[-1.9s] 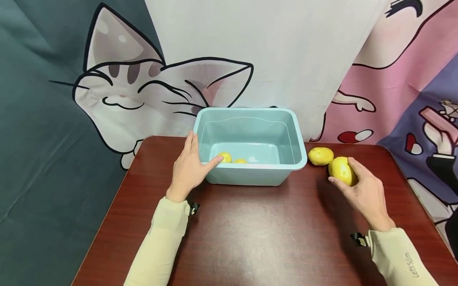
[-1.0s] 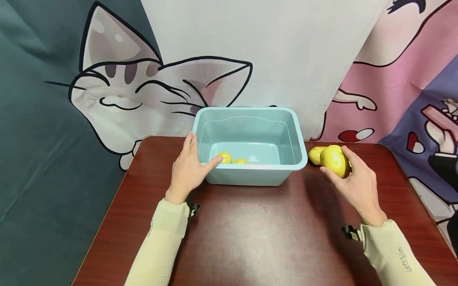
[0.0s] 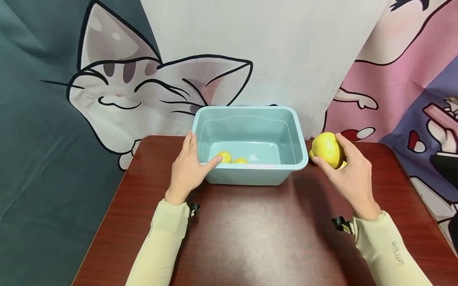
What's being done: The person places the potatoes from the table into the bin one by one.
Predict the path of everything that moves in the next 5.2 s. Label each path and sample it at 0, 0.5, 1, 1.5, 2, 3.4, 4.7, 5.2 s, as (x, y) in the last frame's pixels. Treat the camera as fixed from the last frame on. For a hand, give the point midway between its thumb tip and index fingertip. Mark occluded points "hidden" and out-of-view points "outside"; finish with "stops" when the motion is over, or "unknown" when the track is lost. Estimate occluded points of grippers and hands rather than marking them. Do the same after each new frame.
yellow potato: (327, 150) (314, 144) (288, 145) (274, 144) (263, 145) hidden (267, 162) (267, 162)
right hand: (326, 146) (311, 142) (286, 143) (269, 144) (258, 144) (257, 143) (294, 139) (314, 144)

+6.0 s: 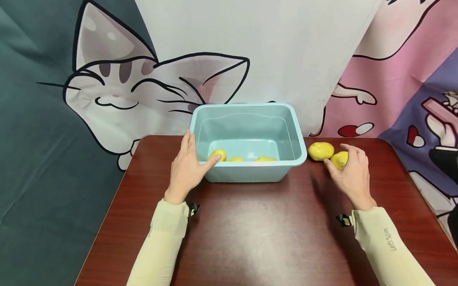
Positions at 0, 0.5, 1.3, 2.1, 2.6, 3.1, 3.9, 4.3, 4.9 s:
right hand: (336, 153) (339, 156) (338, 158) (341, 159) (345, 158) (346, 158) (343, 153) (340, 150) (335, 146)

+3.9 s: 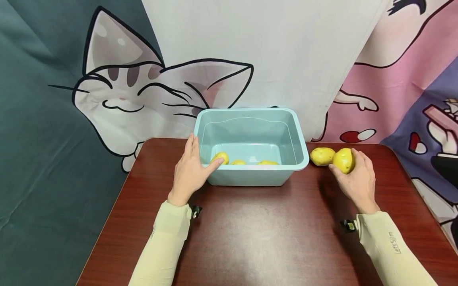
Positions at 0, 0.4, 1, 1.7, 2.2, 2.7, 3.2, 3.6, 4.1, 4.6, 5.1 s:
yellow potato: (344, 160) (342, 158) (338, 155) (332, 150) (326, 146) (316, 143) (299, 142) (286, 144) (277, 145) (275, 148) (272, 150)
right hand: (345, 157) (341, 155) (337, 151) (330, 147) (324, 143) (313, 141) (297, 140) (283, 143) (273, 143) (272, 145) (269, 148)

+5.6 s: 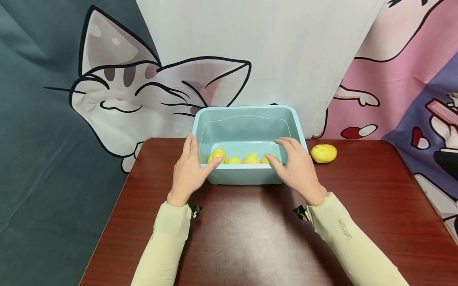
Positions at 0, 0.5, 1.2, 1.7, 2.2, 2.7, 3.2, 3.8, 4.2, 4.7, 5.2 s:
right hand: (271, 149) (287, 146) (308, 137) (319, 138) (322, 144) (324, 147) (324, 149) (324, 149) (324, 150) (325, 150) (328, 149)

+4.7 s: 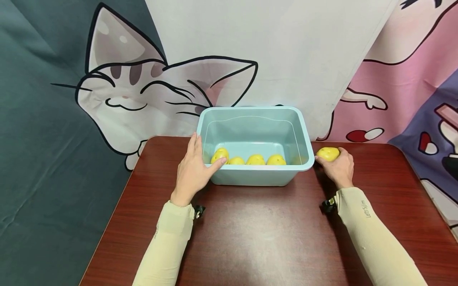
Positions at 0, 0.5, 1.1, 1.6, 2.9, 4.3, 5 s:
yellow potato: (328, 154) (332, 154) (333, 155) (335, 154) (335, 149) (321, 140) (299, 142)
right hand: (330, 152) (333, 152) (335, 152) (337, 150) (337, 145) (320, 139) (297, 141)

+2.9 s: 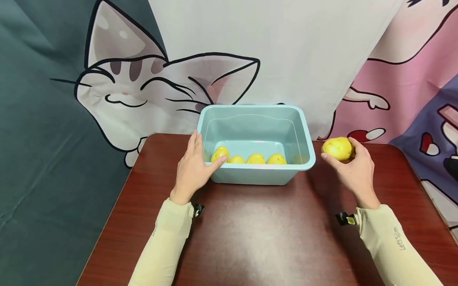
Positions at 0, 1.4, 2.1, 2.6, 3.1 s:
yellow potato: (337, 149) (323, 140) (301, 142) (285, 142) (280, 146)
right hand: (339, 145) (322, 139) (298, 140) (282, 141) (277, 144)

